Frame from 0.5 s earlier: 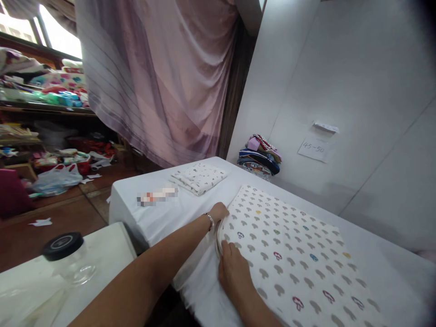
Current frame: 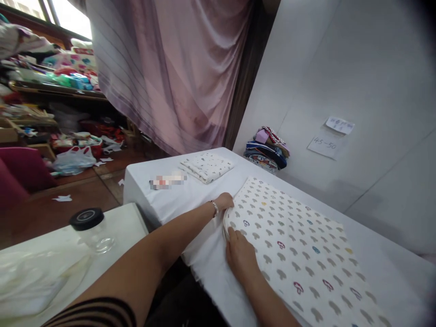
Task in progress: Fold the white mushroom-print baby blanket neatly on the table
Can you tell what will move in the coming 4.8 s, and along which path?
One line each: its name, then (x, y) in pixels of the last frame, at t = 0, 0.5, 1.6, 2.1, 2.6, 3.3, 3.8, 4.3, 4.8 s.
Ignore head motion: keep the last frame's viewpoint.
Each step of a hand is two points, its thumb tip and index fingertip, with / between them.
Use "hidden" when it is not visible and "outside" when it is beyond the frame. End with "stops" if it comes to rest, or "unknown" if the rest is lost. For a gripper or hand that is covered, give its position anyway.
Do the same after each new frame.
left hand: (237, 201)/(235, 201) (236, 204)/(235, 204) (227, 224)/(226, 221) (227, 225)/(225, 225) (228, 221)/(224, 223) (228, 225)/(221, 226) (227, 225)/(225, 225) (227, 225)/(225, 218) (226, 226)/(224, 217)
right hand: (232, 244)/(228, 230) (236, 242)/(231, 230) (227, 229)/(225, 233) (229, 229)/(225, 232) (222, 234)/(220, 232) (243, 228)/(237, 219) (241, 230)/(235, 222) (244, 228)/(238, 216) (233, 236)/(227, 230)

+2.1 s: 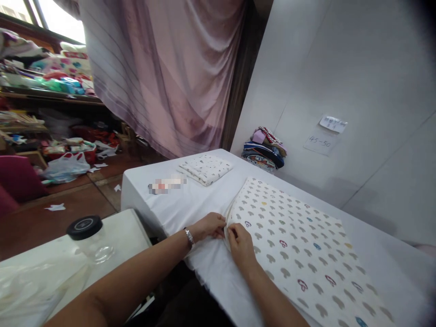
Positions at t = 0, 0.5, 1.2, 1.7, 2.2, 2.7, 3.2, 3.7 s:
right hand: (232, 230)/(228, 233) (226, 235)/(223, 233) (246, 229)/(239, 220) (244, 230)/(237, 223) (247, 228)/(241, 217) (236, 237)/(230, 231) (230, 241)/(225, 236) (233, 237)/(225, 237)

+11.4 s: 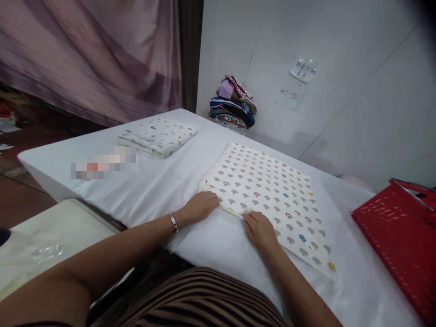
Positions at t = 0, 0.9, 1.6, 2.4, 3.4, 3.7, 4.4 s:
left hand: (219, 205)/(218, 204) (218, 208)/(219, 206) (216, 207)/(219, 208) (215, 202)/(217, 205) (214, 209)/(218, 209) (216, 207)/(221, 207) (212, 212)/(215, 213)
right hand: (246, 221)/(242, 216) (246, 218)/(239, 212) (248, 220)/(240, 219) (253, 221)/(241, 214) (251, 228)/(236, 217) (247, 226)/(234, 216) (227, 217)/(220, 209)

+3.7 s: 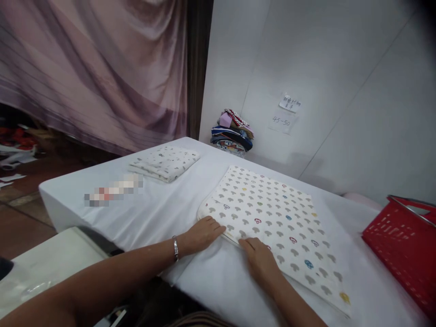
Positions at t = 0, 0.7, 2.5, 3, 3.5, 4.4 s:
white mushroom-print baby blanket: (266, 211) (266, 211) (260, 203) (260, 203) (260, 203) (256, 200)
left hand: (219, 231)/(224, 231) (215, 236)/(218, 237) (246, 176)/(244, 170) (252, 196)/(255, 190) (213, 239)/(223, 227) (236, 241)/(248, 243)
right hand: (252, 251)/(238, 240) (231, 242)/(223, 234) unknown

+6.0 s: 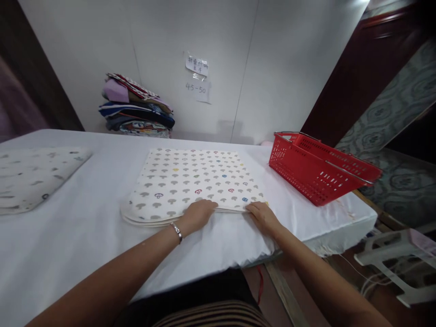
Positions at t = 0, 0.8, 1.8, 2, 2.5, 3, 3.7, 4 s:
right hand: (251, 213)/(245, 209) (239, 211)/(235, 208) (243, 217)/(242, 220) stops

